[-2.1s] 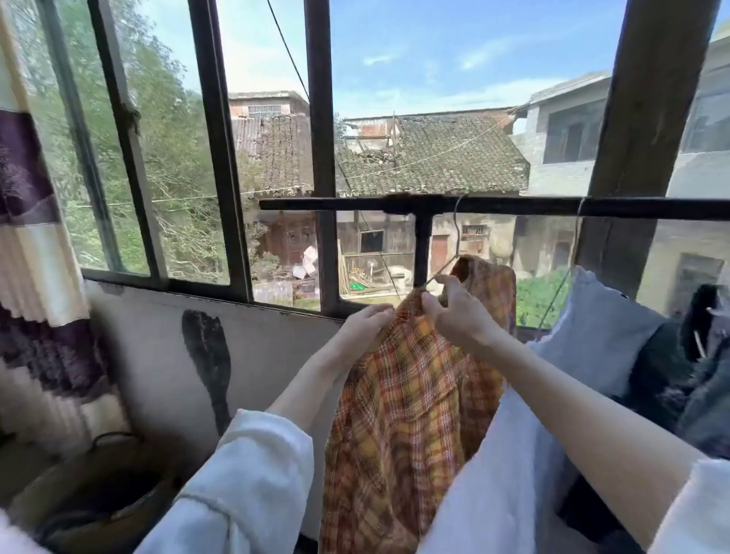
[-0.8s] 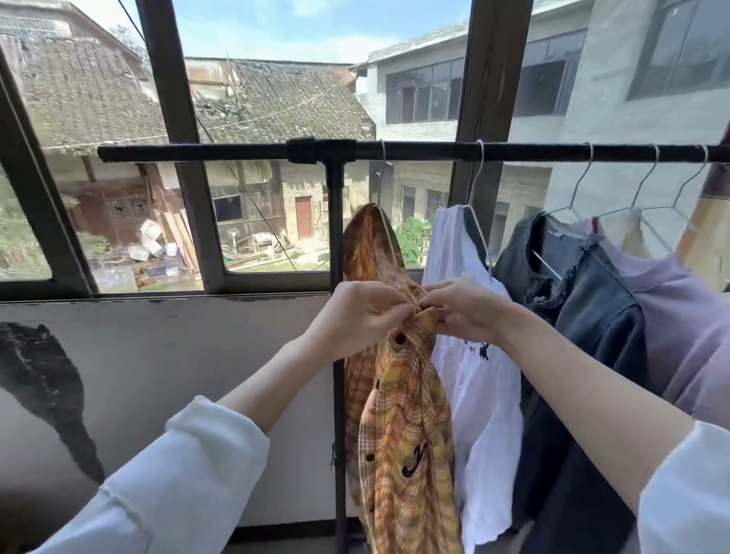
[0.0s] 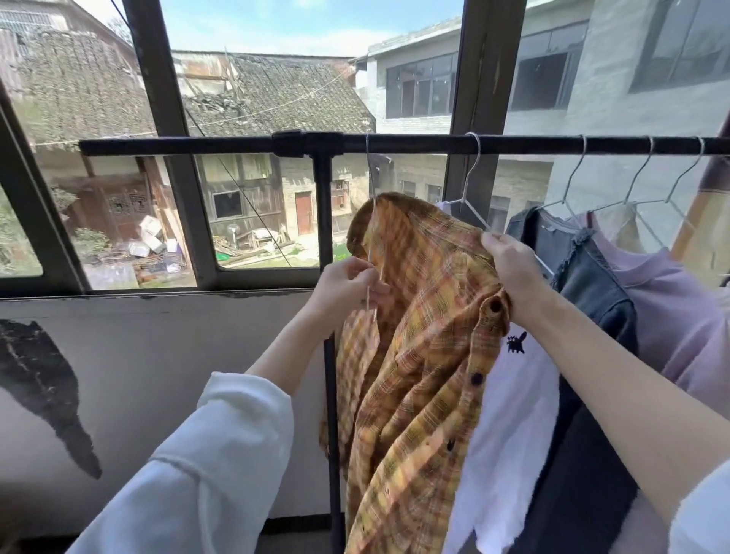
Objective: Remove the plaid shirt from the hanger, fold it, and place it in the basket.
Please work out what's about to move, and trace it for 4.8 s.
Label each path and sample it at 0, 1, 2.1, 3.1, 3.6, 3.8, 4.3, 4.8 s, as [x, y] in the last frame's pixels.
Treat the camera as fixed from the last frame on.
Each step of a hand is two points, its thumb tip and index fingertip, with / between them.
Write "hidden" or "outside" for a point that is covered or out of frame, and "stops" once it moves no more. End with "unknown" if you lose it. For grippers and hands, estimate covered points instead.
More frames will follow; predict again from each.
yellow-orange plaid shirt: [413, 371] [439, 414] outside hidden hidden hidden hidden hidden
left hand: [373, 270]/[378, 275] [407, 347]/[398, 322] outside unknown
right hand: [475, 234]/[464, 241] [460, 283]/[450, 284] outside unknown

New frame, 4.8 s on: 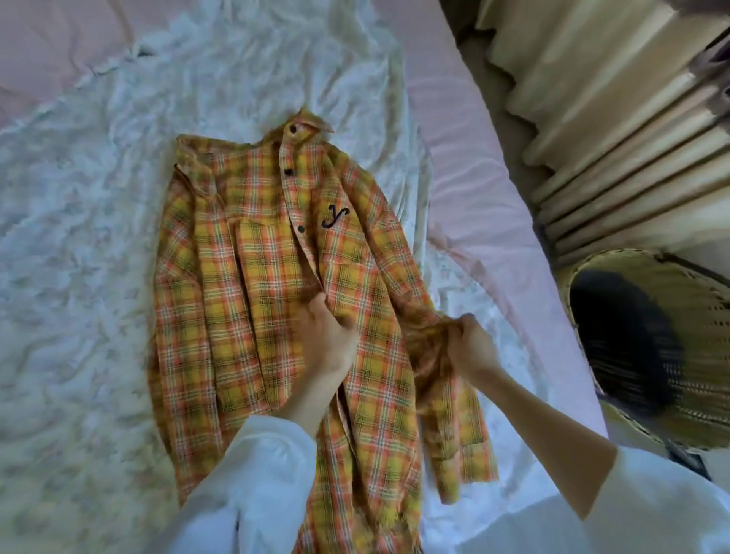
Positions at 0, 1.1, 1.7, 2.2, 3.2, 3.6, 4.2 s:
yellow-orange plaid shirt: [308, 337] [327, 276] [330, 279] [321, 275] [307, 328] stops
left hand: [347, 311]/[320, 293] [486, 269]/[468, 275] [429, 244]/[424, 249] [435, 195]/[429, 171] [355, 404]/[354, 399] [342, 389]/[345, 390] [343, 429]/[345, 429]
right hand: [458, 326]/[453, 332] [597, 278]/[620, 262] [533, 263]/[526, 258] [550, 258]/[559, 255] [377, 438]/[395, 431] [450, 464]/[447, 460] [411, 459]/[418, 449]

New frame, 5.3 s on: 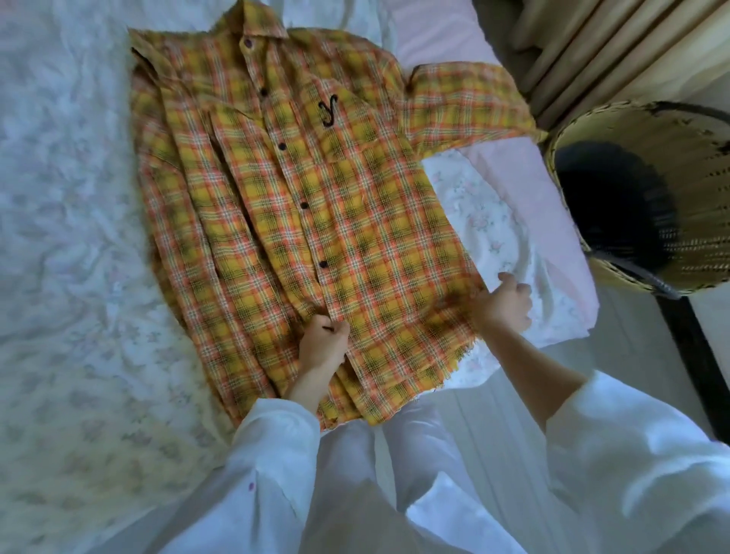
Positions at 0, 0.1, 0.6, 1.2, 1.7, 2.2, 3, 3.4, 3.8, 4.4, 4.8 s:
yellow-orange plaid shirt: [314, 206] [311, 206] [286, 222] [232, 201] [228, 206] [234, 208] [257, 223] [265, 223] [263, 230] [270, 234] [242, 232]
left hand: [342, 318]/[337, 322] [324, 303]/[320, 307] [158, 279]/[155, 279] [45, 239]/[55, 246] [124, 253]/[116, 272] [70, 290]/[63, 288] [231, 357]/[184, 339] [237, 360]/[206, 323] [198, 354]/[204, 335] [212, 425]/[222, 410] [118, 361]/[98, 348]
right hand: [488, 295]/[501, 275] [468, 278]/[480, 250] [249, 222]/[244, 208] [240, 227]/[251, 231] [185, 241]/[194, 264] [284, 257]/[285, 274] [318, 281]/[321, 299] [351, 306]/[342, 307] [358, 300]/[351, 301] [344, 371]/[351, 368] [271, 324]/[272, 301]

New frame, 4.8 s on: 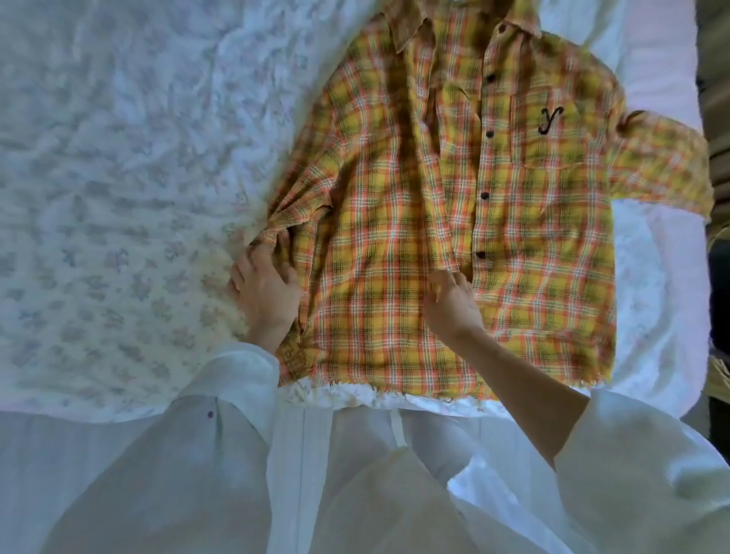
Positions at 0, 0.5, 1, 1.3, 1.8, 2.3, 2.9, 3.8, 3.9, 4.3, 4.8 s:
yellow-orange plaid shirt: [456, 200] [431, 179] [410, 168] [412, 170] [417, 176] [439, 197] [459, 191] [493, 183] [495, 184] [478, 178] [479, 168]
left hand: [282, 267]/[265, 248] [250, 226]/[247, 221] [183, 175]/[209, 200] [261, 173]/[280, 184] [287, 170]/[295, 124] [340, 144]/[346, 146] [400, 63]/[399, 57] [540, 61]/[531, 68] [541, 64]/[531, 77] [439, 57]/[406, 47] [446, 10]/[450, 17]
right hand: [432, 291]/[430, 271] [334, 243]/[328, 218] [332, 203]/[331, 206] [328, 176]/[310, 194] [338, 176]/[326, 190] [391, 235]/[427, 215] [577, 158]/[567, 153] [644, 127]/[630, 131] [647, 139]/[636, 138] [543, 114]/[536, 104] [463, 185]/[459, 200]

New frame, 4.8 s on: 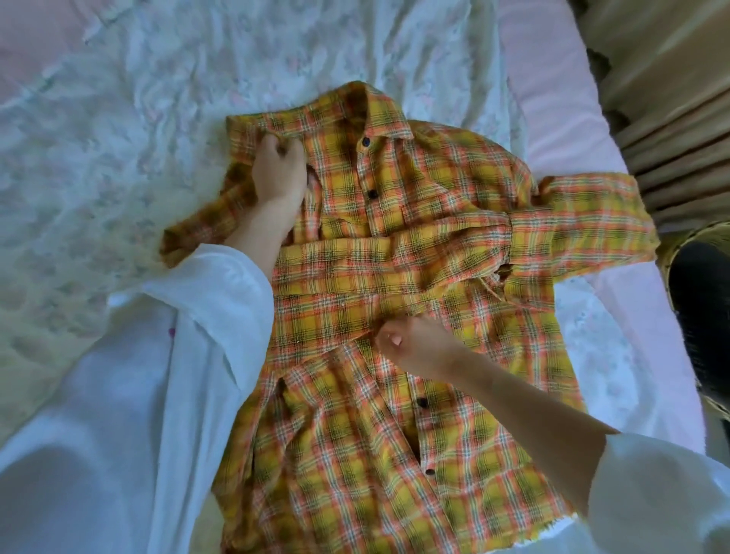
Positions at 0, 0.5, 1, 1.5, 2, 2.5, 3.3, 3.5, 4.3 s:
yellow-orange plaid shirt: [388, 314] [385, 329] [388, 321] [389, 319] [414, 318] [416, 309] [386, 353] [382, 353] [364, 356]
left hand: [291, 143]/[295, 155] [327, 194]/[311, 188] [326, 202]/[314, 221] [350, 217]/[338, 193] [482, 234]/[477, 189] [483, 264]/[480, 232] [179, 235]/[257, 246] [210, 224]/[254, 244] [191, 256]/[195, 248]
right hand: [377, 334]/[379, 344] [386, 353]/[392, 367] [395, 349]/[403, 354] [411, 342]/[416, 353] [593, 289]/[579, 292] [663, 181]/[628, 178] [389, 338]/[363, 301] [371, 349]/[330, 311] [366, 312]/[355, 276]

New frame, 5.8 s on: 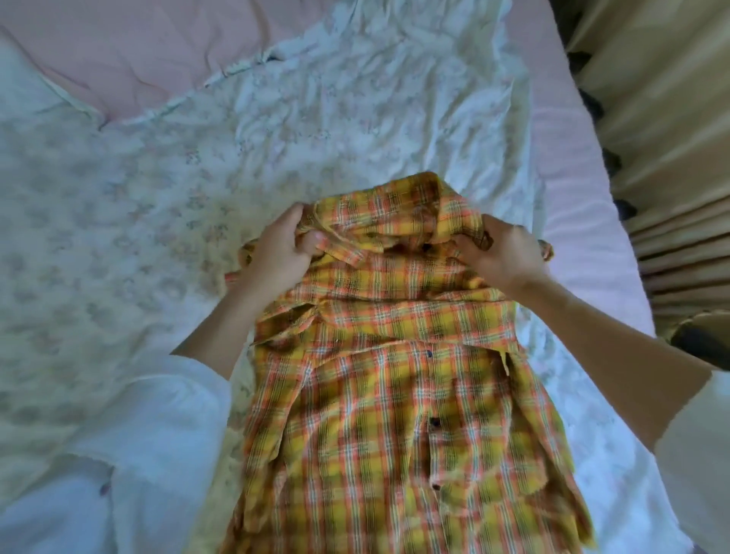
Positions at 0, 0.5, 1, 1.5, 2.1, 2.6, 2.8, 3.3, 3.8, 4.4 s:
yellow-orange plaid shirt: [399, 366] [402, 450] [397, 467] [404, 459] [402, 450] [405, 445] [406, 445] [399, 324] [394, 379] [388, 383]
right hand: [457, 233]/[477, 241] [482, 457]/[484, 441] [487, 457]/[466, 425] [512, 351]/[513, 362] [544, 345]/[532, 334] [474, 359]/[461, 305] [489, 350]/[485, 322] [527, 246]/[539, 220] [517, 447]/[513, 434] [415, 384]/[421, 344]

